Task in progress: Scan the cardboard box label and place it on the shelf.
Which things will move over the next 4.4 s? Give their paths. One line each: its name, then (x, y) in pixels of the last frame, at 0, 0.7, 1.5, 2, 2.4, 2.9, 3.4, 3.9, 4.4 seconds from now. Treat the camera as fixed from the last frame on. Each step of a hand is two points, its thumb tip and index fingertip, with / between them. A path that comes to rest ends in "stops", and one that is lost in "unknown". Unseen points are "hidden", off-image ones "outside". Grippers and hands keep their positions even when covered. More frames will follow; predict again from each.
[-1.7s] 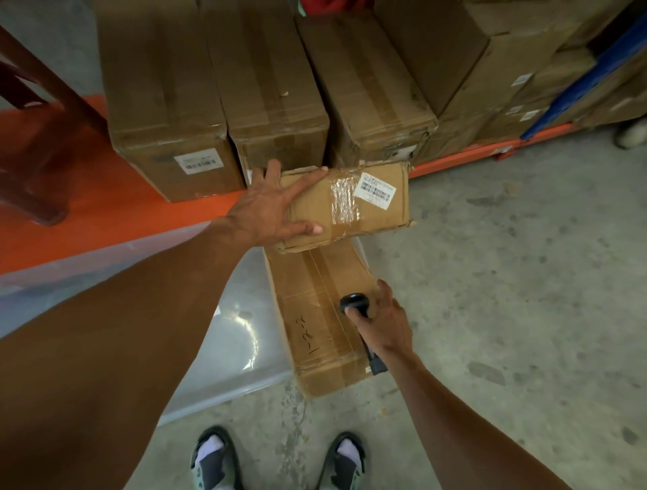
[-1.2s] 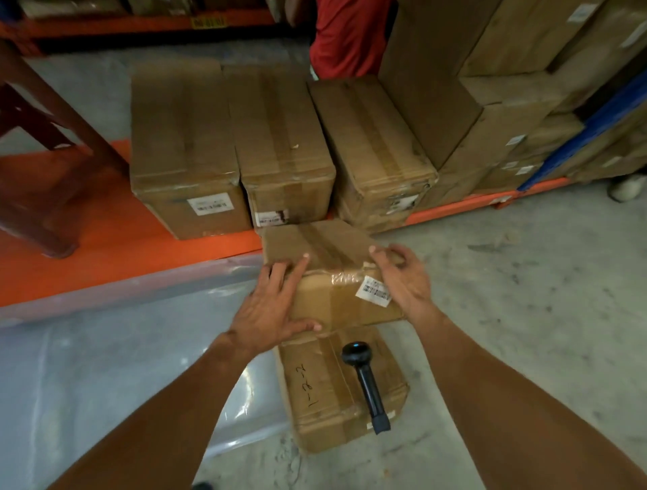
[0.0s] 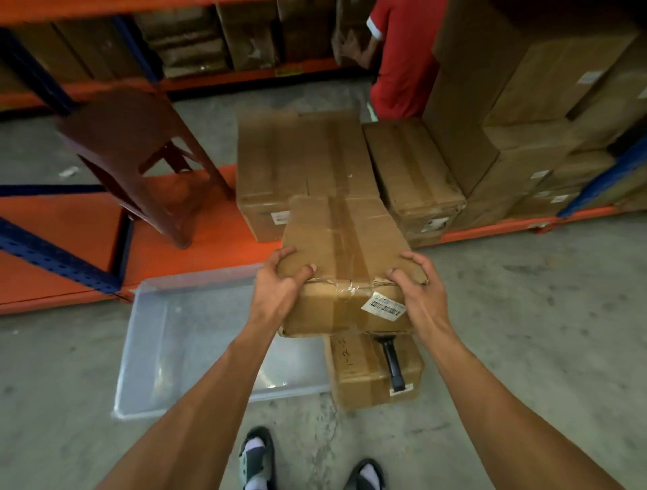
flat cardboard box with tilted barcode label: (346, 265) hidden hidden outside outside outside outside outside hidden

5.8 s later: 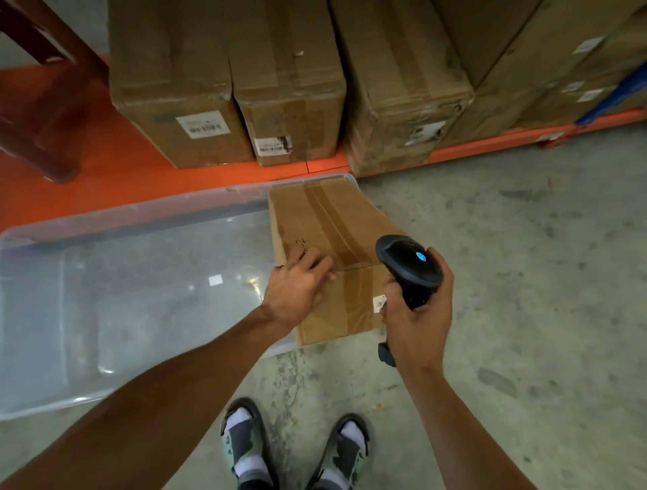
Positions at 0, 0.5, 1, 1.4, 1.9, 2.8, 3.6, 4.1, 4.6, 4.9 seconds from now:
taped cardboard box with handwritten numbers: (334, 258) (287, 198) (290, 199) (283, 224) (279, 223) (276, 221) (287, 227) (288, 225) (285, 219) (281, 220)
black handheld barcode scanner: (406, 278) (412, 272) (356, 228) (333, 229) (335, 247) (303, 312) (275, 294) (275, 295) (286, 303) (286, 303)
left hand: (319, 293)/(324, 273) (288, 196)/(270, 174) (301, 212)/(261, 157) (308, 256)/(254, 197) (304, 251)/(252, 193) (271, 229)/(298, 222) (287, 221)/(305, 180) (286, 221)/(304, 177) (284, 228)/(306, 185) (290, 281)/(309, 232)
right hand: (391, 281)/(427, 250) (392, 281)/(429, 251) (339, 228)/(371, 198) (315, 219)/(348, 200) (317, 246)/(350, 223) (290, 321)/(303, 285) (270, 300)/(275, 277) (272, 301)/(277, 277) (300, 259)/(301, 251) (357, 223)/(369, 210)

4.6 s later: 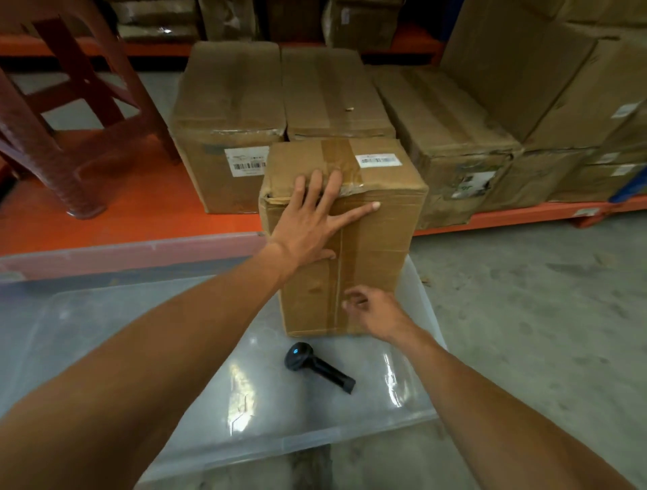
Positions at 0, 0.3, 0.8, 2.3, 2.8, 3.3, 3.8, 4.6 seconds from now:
taped cardboard box with handwritten numbers: (342, 234) (350, 224) (364, 230) (368, 345) hidden hidden hidden hidden
left hand: (331, 257)/(370, 195) (346, 311)/(380, 238) (341, 213)/(286, 175) (323, 330)/(307, 310) unknown
right hand: (343, 304)/(343, 296) (437, 236)/(438, 236) (395, 229)/(441, 187) (425, 332)/(442, 305) unknown

